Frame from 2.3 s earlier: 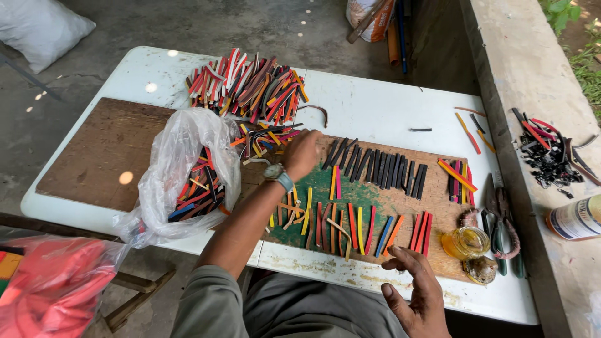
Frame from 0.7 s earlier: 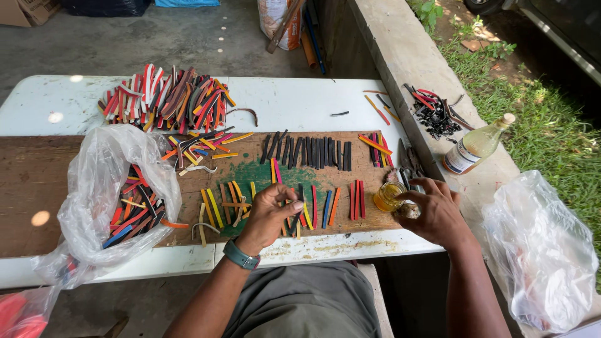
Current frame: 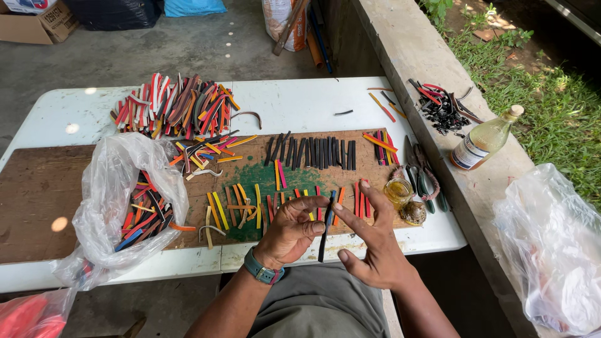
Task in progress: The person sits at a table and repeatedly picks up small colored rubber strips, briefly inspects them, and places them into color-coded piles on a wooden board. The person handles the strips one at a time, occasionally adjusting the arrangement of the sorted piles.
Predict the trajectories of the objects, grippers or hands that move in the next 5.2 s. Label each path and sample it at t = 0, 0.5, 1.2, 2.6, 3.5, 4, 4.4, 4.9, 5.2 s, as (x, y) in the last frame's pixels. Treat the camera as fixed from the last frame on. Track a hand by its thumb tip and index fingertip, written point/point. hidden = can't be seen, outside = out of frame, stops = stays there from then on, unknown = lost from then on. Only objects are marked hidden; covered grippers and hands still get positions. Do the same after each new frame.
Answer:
black rubber strip: (326, 228) (322, 231) (320, 220) (323, 222) (259, 151) stops
left hand: (319, 226)/(323, 200) (317, 227)/(322, 201) (318, 227)/(322, 197) (316, 239)/(326, 194) (261, 165)/(269, 138) (263, 163)/(262, 133) (203, 137)/(194, 125) (201, 144)/(202, 142) (218, 141)/(214, 135)
right hand: (340, 252)/(337, 207) (338, 238)/(339, 202) (332, 257)/(329, 214) (333, 261)/(332, 230) (357, 243)/(368, 208) (359, 237)/(367, 205) (359, 241)/(369, 208) (380, 226)/(390, 199) (402, 208)/(404, 183)

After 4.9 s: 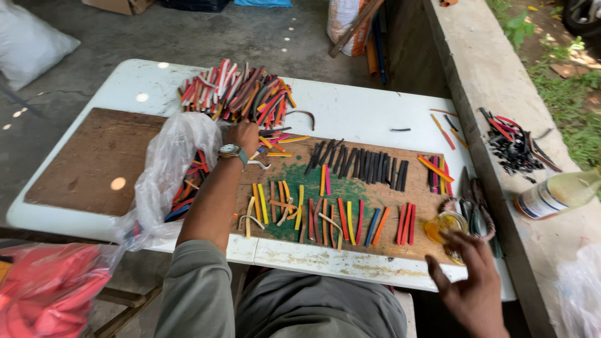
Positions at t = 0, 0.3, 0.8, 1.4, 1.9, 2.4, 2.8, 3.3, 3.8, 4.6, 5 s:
black rubber strip: hidden hidden (264, 120) (365, 215) (366, 230) (383, 253) (380, 252) (377, 251) (371, 239) (395, 236) (399, 241)
black rubber strip: hidden hidden hidden hidden (386, 267) (394, 262) (386, 274) (400, 265) (418, 274) (448, 288) (428, 292)
left hand: (249, 134)/(250, 132) (266, 134)/(263, 128) (269, 122)/(272, 117) (346, 221)/(356, 202) (347, 237)/(358, 212) (357, 255)/(374, 223) (357, 254)/(372, 223) (355, 252)/(371, 221) (351, 245)/(361, 219) (365, 249)/(378, 218) (370, 253)/(383, 220)
right hand: (428, 260)/(443, 234) (449, 244)/(457, 218) (451, 248)/(456, 222) (398, 255)/(419, 200) (402, 265)/(408, 220) (402, 265)/(407, 218) (399, 274)/(390, 228) (404, 273)/(395, 231) (445, 253)/(446, 234) (424, 296)/(422, 232) (396, 301)/(388, 246)

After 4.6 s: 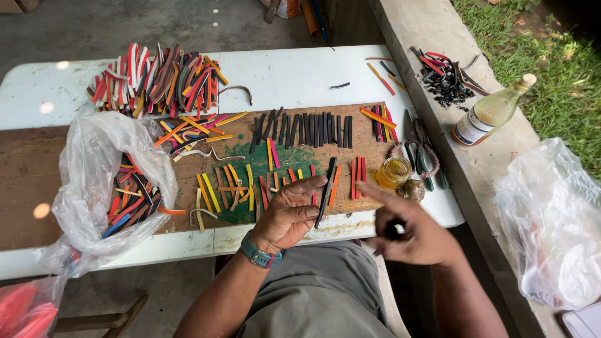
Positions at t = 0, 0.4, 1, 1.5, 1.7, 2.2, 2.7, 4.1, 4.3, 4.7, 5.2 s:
black rubber strip: (326, 192) (329, 196) (321, 190) (310, 186) (270, 170) (249, 139) (247, 131) stops
black rubber strip: (394, 230) (377, 238) (357, 255) (348, 260) (343, 244) (334, 217) (328, 196) (321, 205) stops
left hand: (314, 213)/(322, 180) (319, 215)/(327, 181) (312, 207)/(321, 174) (305, 205)/(311, 174) (269, 183)/(270, 151) (251, 153)/(256, 137) (280, 162)/(279, 155) (315, 197)/(319, 177) (317, 201)/(321, 179) (317, 202)/(322, 179) (314, 202)/(315, 182)
right hand: (375, 243)/(363, 183) (351, 255)/(334, 204) (339, 259)/(322, 220) (329, 262)/(314, 231) (336, 258)/(329, 229) (345, 247)/(330, 225) (336, 203)/(343, 176) (378, 217)/(375, 177) (348, 229)/(342, 182) (341, 233)/(334, 198) (339, 233)/(337, 191)

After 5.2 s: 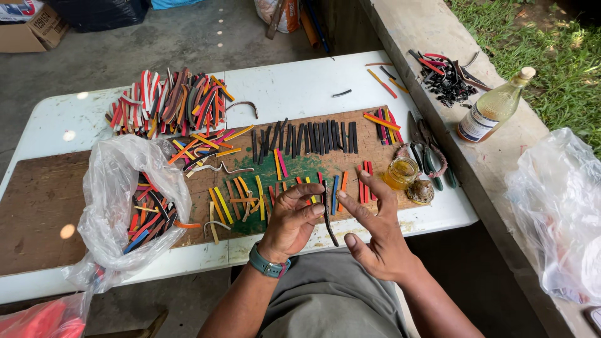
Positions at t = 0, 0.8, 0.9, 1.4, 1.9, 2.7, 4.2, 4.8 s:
black rubber strip: (328, 214) (322, 206) (323, 204) (319, 196) (322, 200) (319, 200) (253, 153) hidden
left hand: (319, 209)/(320, 190) (313, 205)/(312, 186) (315, 210)/(315, 185) (316, 214)/(316, 172) (317, 223)/(319, 172) (316, 223)/(316, 172) (245, 157)/(248, 137) (192, 143)/(192, 139)
right hand: (345, 238)/(340, 197) (340, 240)/(332, 203) (336, 240)/(328, 202) (340, 249)/(328, 216) (340, 257)/(323, 221) (337, 264)/(331, 237) (372, 211)/(381, 178) (369, 219)/(375, 189)

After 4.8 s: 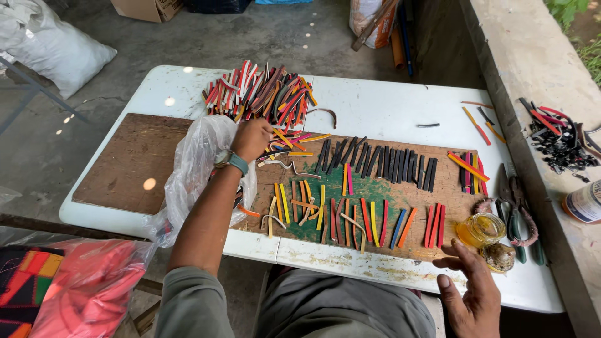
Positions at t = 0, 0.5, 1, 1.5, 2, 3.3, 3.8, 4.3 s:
black rubber strip with white edge: hidden hidden (326, 179) (364, 216) (412, 240) (407, 266) (401, 257) (399, 257)
left hand: (269, 134)/(270, 130) (273, 135)/(272, 134) (321, 190)/(325, 180) (363, 217)/(360, 199) (410, 236)/(404, 221) (396, 273)/(413, 239) (390, 267)/(408, 232) (386, 266)/(403, 230)
right hand: (440, 274)/(455, 243) (455, 276)/(467, 251) (485, 259)/(492, 235) (479, 262)/(485, 233) (408, 272)/(447, 224) (435, 284)/(440, 241) (423, 297)/(422, 260) (415, 302)/(414, 262)

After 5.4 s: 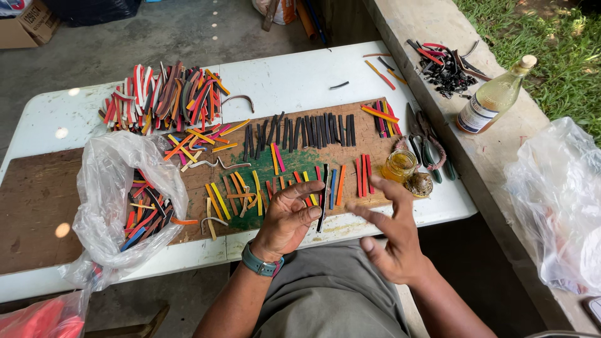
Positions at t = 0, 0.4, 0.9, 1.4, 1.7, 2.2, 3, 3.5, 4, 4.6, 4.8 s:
black rubber strip with white edge: (324, 198) (323, 190) (327, 191) (322, 190) (321, 191) (286, 186) (245, 143) (231, 146) stops
glue-crusted round jar lid: (419, 184) (419, 184) (419, 184) (419, 184) (419, 184) (419, 184) (419, 184) (419, 184) (419, 184) (410, 174) (398, 169)
left hand: (318, 212)/(321, 183) (320, 212)/(319, 176) (317, 217)/(320, 176) (314, 215)/(319, 172) (313, 217)/(319, 174) (281, 210)/(281, 172) (244, 152)/(246, 140) (181, 145)/(171, 127) (199, 183)/(193, 169) (381, 225)/(382, 209) (378, 229)/(380, 212)
right hand: (360, 239)/(349, 204) (339, 239)/(328, 198) (349, 248)/(332, 217) (336, 252)/(327, 220) (339, 262)/(328, 236) (344, 251)/(335, 222) (381, 210)/(385, 184) (372, 222)/(379, 191) (425, 192)/(449, 154) (401, 180)/(412, 146) (387, 183)/(392, 152)

